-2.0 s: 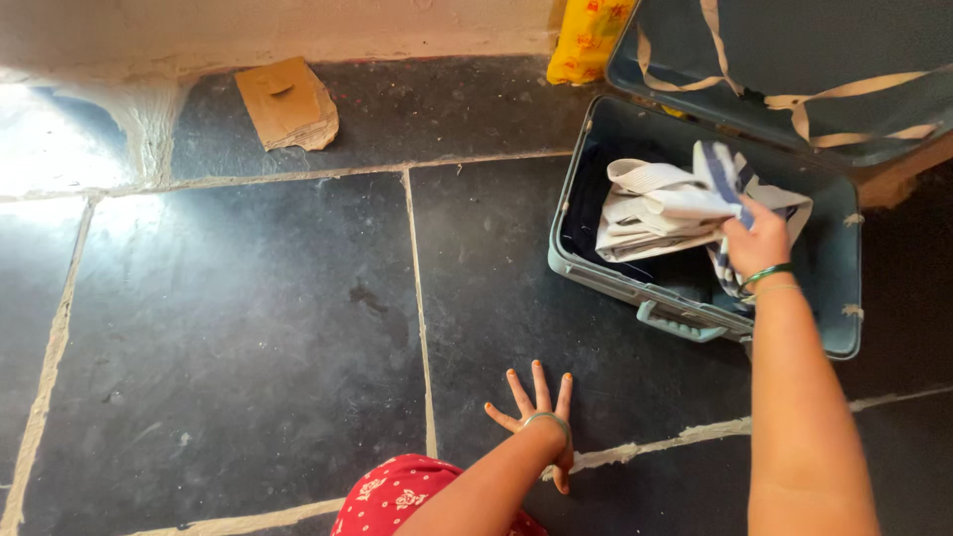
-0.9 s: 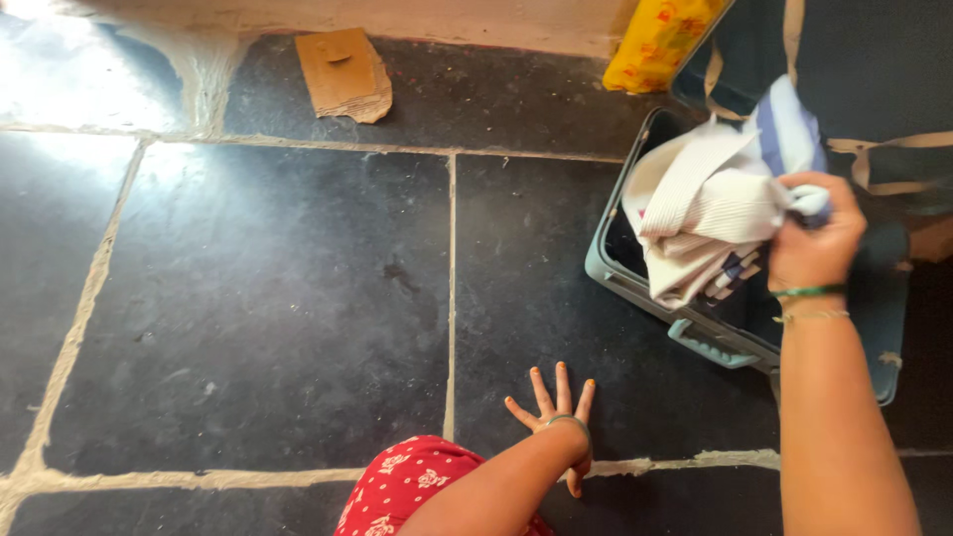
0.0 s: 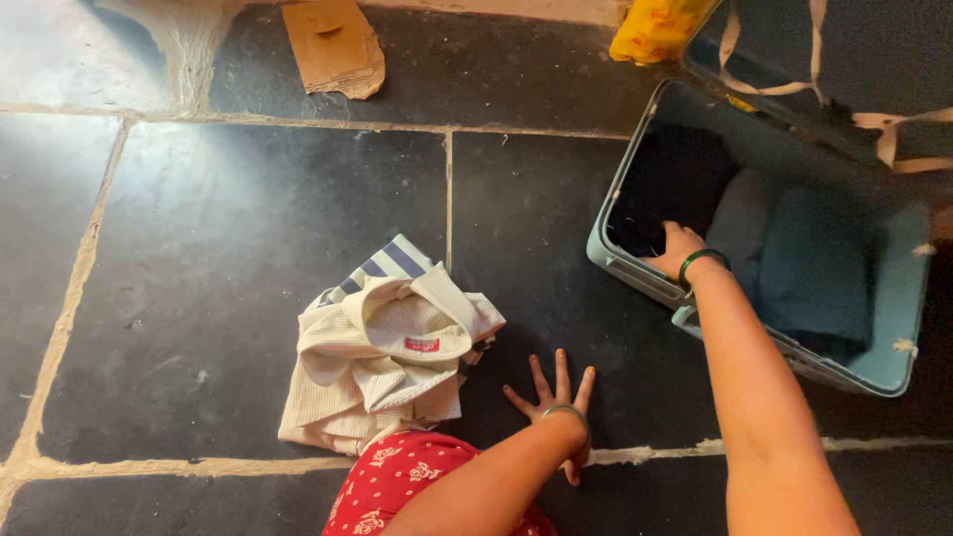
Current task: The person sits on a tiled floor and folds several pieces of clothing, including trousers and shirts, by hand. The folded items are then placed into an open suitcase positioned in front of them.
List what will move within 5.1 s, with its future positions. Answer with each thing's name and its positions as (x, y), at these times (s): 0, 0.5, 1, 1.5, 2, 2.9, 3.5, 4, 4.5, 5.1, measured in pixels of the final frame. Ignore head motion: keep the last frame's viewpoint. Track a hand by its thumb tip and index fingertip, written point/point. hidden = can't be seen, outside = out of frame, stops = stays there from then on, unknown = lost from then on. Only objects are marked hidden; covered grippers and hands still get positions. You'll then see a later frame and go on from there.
navy garment with white piping: (670, 186) (719, 161) (270, 300) stops
teal trousers: (815, 268) (815, 268) (815, 268) (817, 246) (515, 156) (313, 415) stops
grey trousers: (740, 226) (740, 226) (740, 226) (740, 226) (740, 226) (747, 230) outside outside outside outside
left hand: (578, 484)/(589, 366) (577, 485)/(592, 369) (577, 476)/(583, 367) (581, 482)/(587, 371) (576, 470)/(584, 364) (579, 480)/(582, 363) (584, 479)/(585, 365) (546, 487)/(568, 386) (556, 436)/(549, 401) (562, 415)/(553, 408)
right hand: (638, 259)/(663, 223) (724, 176)/(739, 165) (642, 263)/(640, 244) (799, 286)/(818, 282) (569, 352)/(557, 329) (758, 278)/(791, 295) outside (933, 522)/(949, 519) (712, 532)/(720, 535) (632, 481)/(671, 450)

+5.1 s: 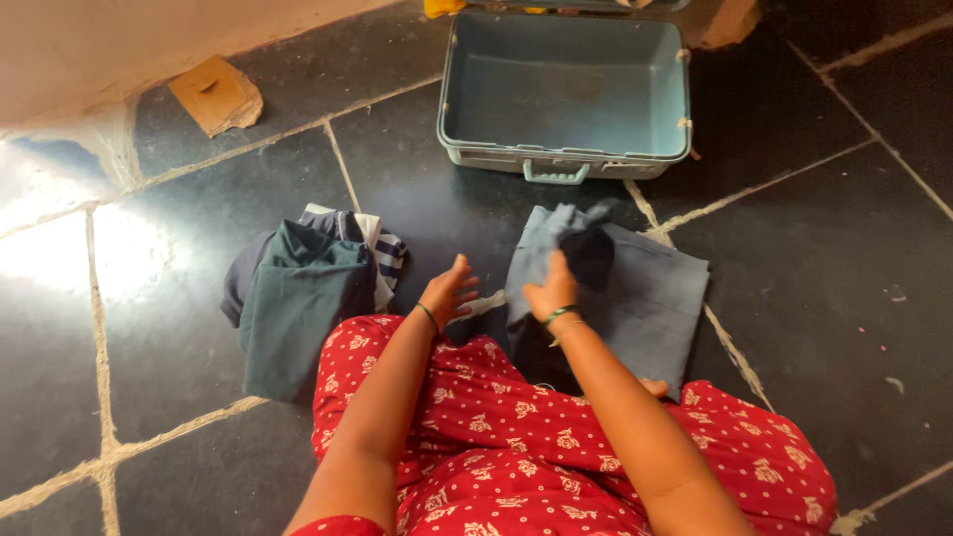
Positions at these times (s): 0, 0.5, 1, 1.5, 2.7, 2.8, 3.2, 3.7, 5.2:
grey trousers: (614, 298) (556, 285) (573, 292) (634, 298) (590, 282) (596, 283) (611, 278) (596, 286) (584, 284)
left hand: (458, 258)/(467, 270) (446, 274)/(432, 272) (457, 290)/(447, 293) (451, 281)/(433, 285) (447, 315)/(446, 297) (444, 315)/(446, 300) (441, 316)/(442, 314) (437, 316)/(432, 317) (434, 323)/(429, 326)
right hand: (528, 284)/(545, 253) (510, 339)/(526, 307) (526, 295)/(530, 290) outside (794, 362)/(810, 380) (789, 367)/(801, 384) (867, 337)/(878, 328) (816, 370)/(822, 363) (803, 366)/(812, 373)

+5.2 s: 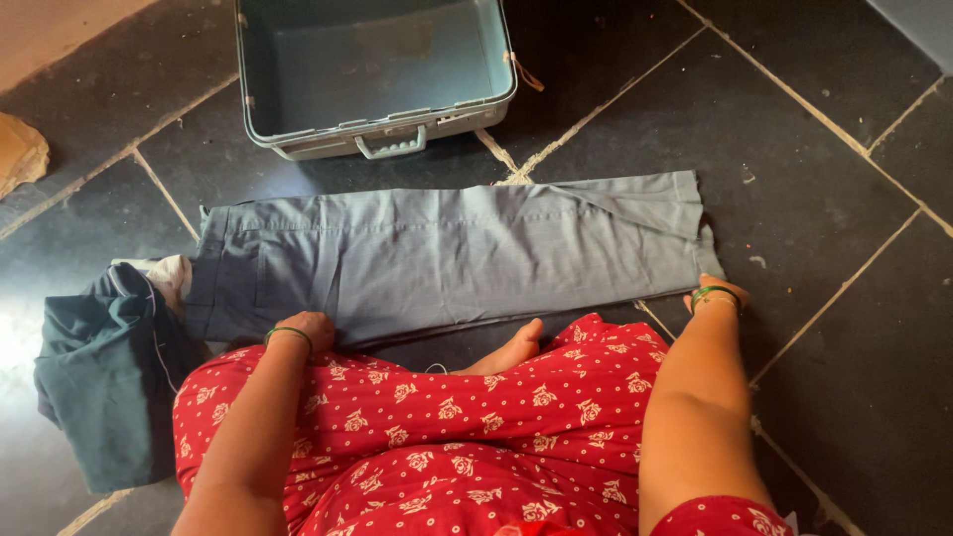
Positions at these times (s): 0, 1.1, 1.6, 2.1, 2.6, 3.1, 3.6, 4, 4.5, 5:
grey trousers: (454, 261) (452, 260) (321, 277) (359, 262) (403, 246) (414, 240) (476, 251) (438, 257) (408, 256) (407, 257)
left hand: (325, 337)/(324, 341) (252, 397)/(237, 375) stops
right hand: (690, 279)/(700, 284) (673, 159)/(665, 177) (301, 355)/(296, 331) (451, 275)/(469, 264) (490, 232)/(506, 225) (517, 238)/(548, 227) (565, 250)/(587, 253) (499, 210)/(497, 203) (377, 295)/(381, 274) (374, 319)/(373, 276)

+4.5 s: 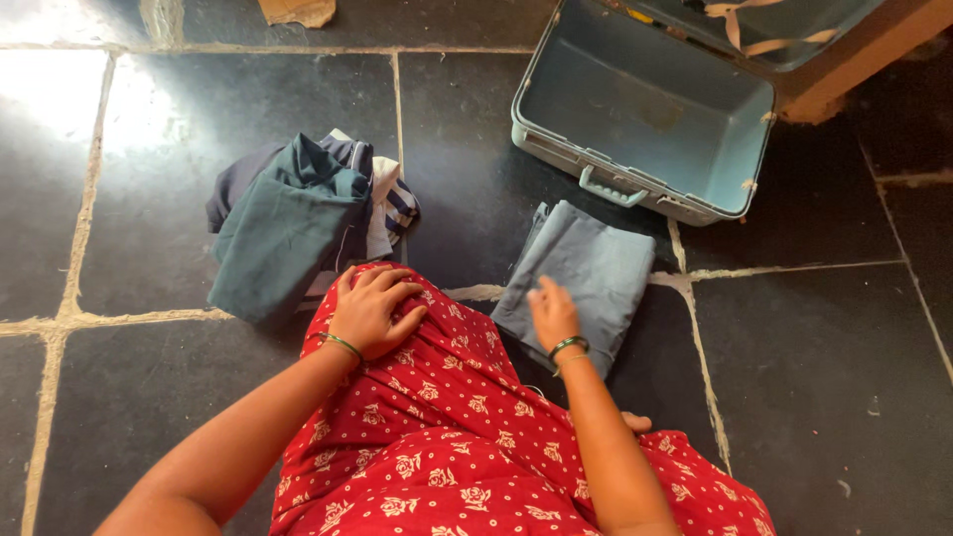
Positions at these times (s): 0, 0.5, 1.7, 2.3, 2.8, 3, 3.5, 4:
grey trousers: (581, 283) (581, 283) (594, 291) (614, 282) (601, 280) (601, 275) (603, 285) (692, 176)
left hand: (421, 313)/(416, 288) (423, 310)/(419, 286) (556, 251)/(569, 292) (571, 283)/(578, 278) (565, 255)/(549, 258) (566, 253)/(547, 252) (570, 253)/(537, 249) (563, 221)/(542, 219)
right hand: (532, 296)/(543, 280) (517, 313)/(538, 278) (631, 342)/(622, 337) (660, 333)/(654, 322) (660, 291)/(677, 295) (566, 288)/(578, 259) (644, 292)/(669, 308) (743, 183)/(757, 167)

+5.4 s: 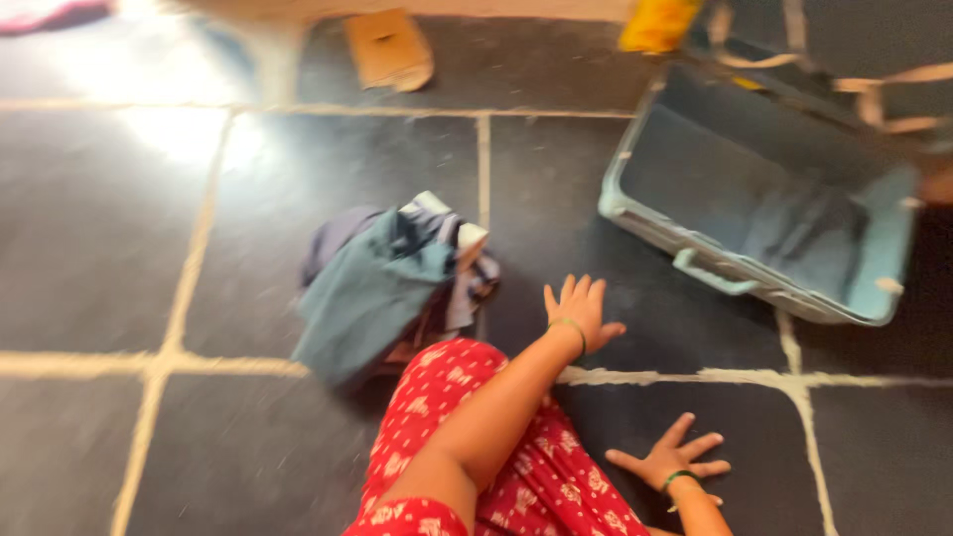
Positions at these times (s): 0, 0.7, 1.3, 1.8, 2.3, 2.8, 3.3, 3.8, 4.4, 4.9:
teal trousers: (372, 295) (346, 296) (672, 440) (720, 511) (651, 408) (650, 399) (742, 456) (759, 468) (709, 460) (660, 427)
left hand: (621, 334)/(598, 281) (385, 302)/(365, 272) outside/(632, 524) (600, 409)/(606, 402) (548, 336)/(556, 309) (543, 411)/(572, 376) (546, 425)/(564, 395) (565, 392)/(562, 374) (554, 344)/(549, 335) (439, 226)/(434, 212)
right hand: (608, 457)/(688, 416) (597, 461)/(679, 420) (740, 472)/(663, 415) outside/(756, 431) (770, 445)/(801, 432) (687, 447)/(751, 423) outside (736, 443)/(768, 424) (677, 490)/(700, 451) (727, 454)/(745, 437)

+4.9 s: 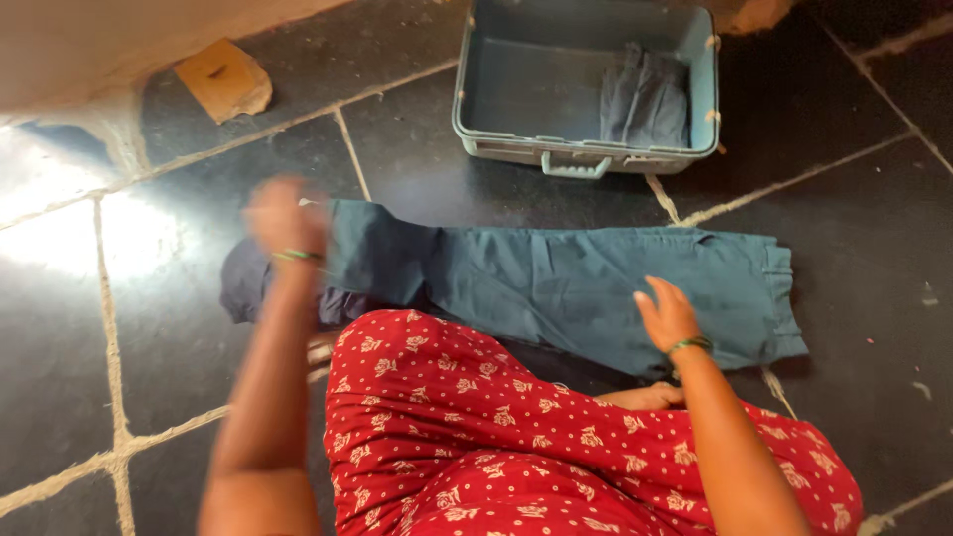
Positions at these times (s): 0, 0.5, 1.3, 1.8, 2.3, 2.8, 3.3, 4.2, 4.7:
teal trousers: (566, 290) (552, 287) (596, 287) (620, 303) (715, 291) (725, 325) (737, 337) (563, 282) (605, 287)
left hand: (315, 196)/(303, 184) (527, 293)/(518, 244) (447, 243)/(435, 216) (417, 224)/(394, 241) (682, 343)/(681, 302) (684, 425)/(690, 382) (663, 421)/(671, 360) (444, 280)/(399, 278) (559, 300)/(552, 245)
right hand: (639, 296)/(649, 277) (705, 282)/(730, 261) (747, 292)/(770, 278) (775, 341)/(801, 338) (814, 285)/(750, 286) (739, 314)/(758, 315) (894, 374)/(933, 407) (670, 320)/(697, 306) (672, 321)/(696, 310)

